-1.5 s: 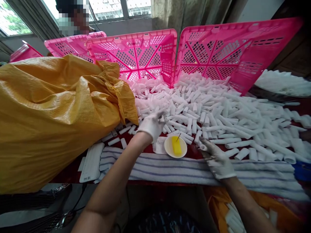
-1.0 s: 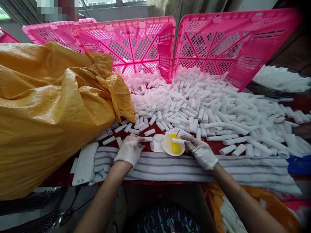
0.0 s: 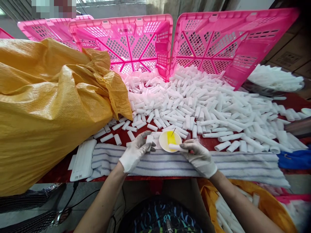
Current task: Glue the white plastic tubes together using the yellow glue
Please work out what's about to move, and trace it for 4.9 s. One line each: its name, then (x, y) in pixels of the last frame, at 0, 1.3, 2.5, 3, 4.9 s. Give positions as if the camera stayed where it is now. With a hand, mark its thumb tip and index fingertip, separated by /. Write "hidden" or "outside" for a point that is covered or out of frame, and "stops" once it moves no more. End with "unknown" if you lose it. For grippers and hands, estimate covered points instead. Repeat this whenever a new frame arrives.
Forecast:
white plastic tube: (176, 148) (192, 160) (203, 175) (199, 173) hidden
white plastic tube: (149, 140) (175, 161) (194, 174) (190, 176) hidden
left hand: (153, 142)/(151, 134) (182, 166)/(180, 158) (192, 159)/(193, 175) (200, 179)/(195, 190) (131, 145)/(132, 139)
right hand: (182, 148)/(182, 145) (196, 154)/(193, 155) (213, 165)/(208, 172) (200, 159)/(196, 167) (220, 145)/(215, 145)

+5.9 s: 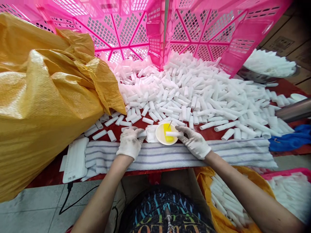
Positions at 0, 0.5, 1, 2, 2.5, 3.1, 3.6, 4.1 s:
white plastic tube: (173, 134) (172, 139) (177, 138) (190, 159) hidden hidden hidden hidden
white plastic tube: (142, 134) (142, 133) (153, 139) (183, 159) hidden hidden hidden hidden
white plastic tube: hidden hidden hidden hidden (232, 134) (191, 134) (171, 133) (172, 136)
left hand: (144, 136)/(143, 132) (146, 134)/(142, 127) (159, 142)/(155, 134) (183, 146)/(183, 162) (127, 133)/(128, 127) (148, 132)/(146, 125) (150, 135)/(151, 128) (149, 132)/(146, 127)
right hand: (177, 136)/(175, 131) (176, 141)/(174, 137) (183, 138)/(182, 133) (196, 149)/(193, 157) (228, 139)/(230, 136) (196, 133)/(192, 128) (175, 135)/(173, 131) (176, 138)/(174, 131)

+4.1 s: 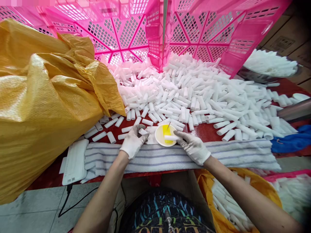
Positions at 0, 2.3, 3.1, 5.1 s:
white plastic tube: hidden (191, 121) (170, 134) hidden
white plastic tube: (123, 137) (144, 132) (146, 130) hidden
right hand: (176, 140)/(173, 133) (191, 121)/(190, 117) (173, 136)/(173, 132) unknown

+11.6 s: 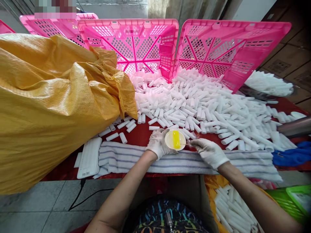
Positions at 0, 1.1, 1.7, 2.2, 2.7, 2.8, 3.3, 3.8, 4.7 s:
thin glue stick: hidden (187, 147) (183, 130) (182, 132) stops
white plastic tube: hidden hidden hidden hidden (209, 131) (206, 138) (200, 144) (196, 141) (183, 142)
white plastic tube: (154, 128) (154, 128) (154, 128) (154, 128) (154, 128) (154, 128) (154, 131) (150, 131) (153, 136)
left hand: (177, 154)/(169, 130) (177, 154)/(169, 130) (175, 151)/(169, 130) (175, 152)/(169, 130) (157, 132)/(159, 126) (156, 132)/(159, 125) (155, 133)/(156, 129) (154, 132)/(154, 129) (159, 137)/(157, 131)

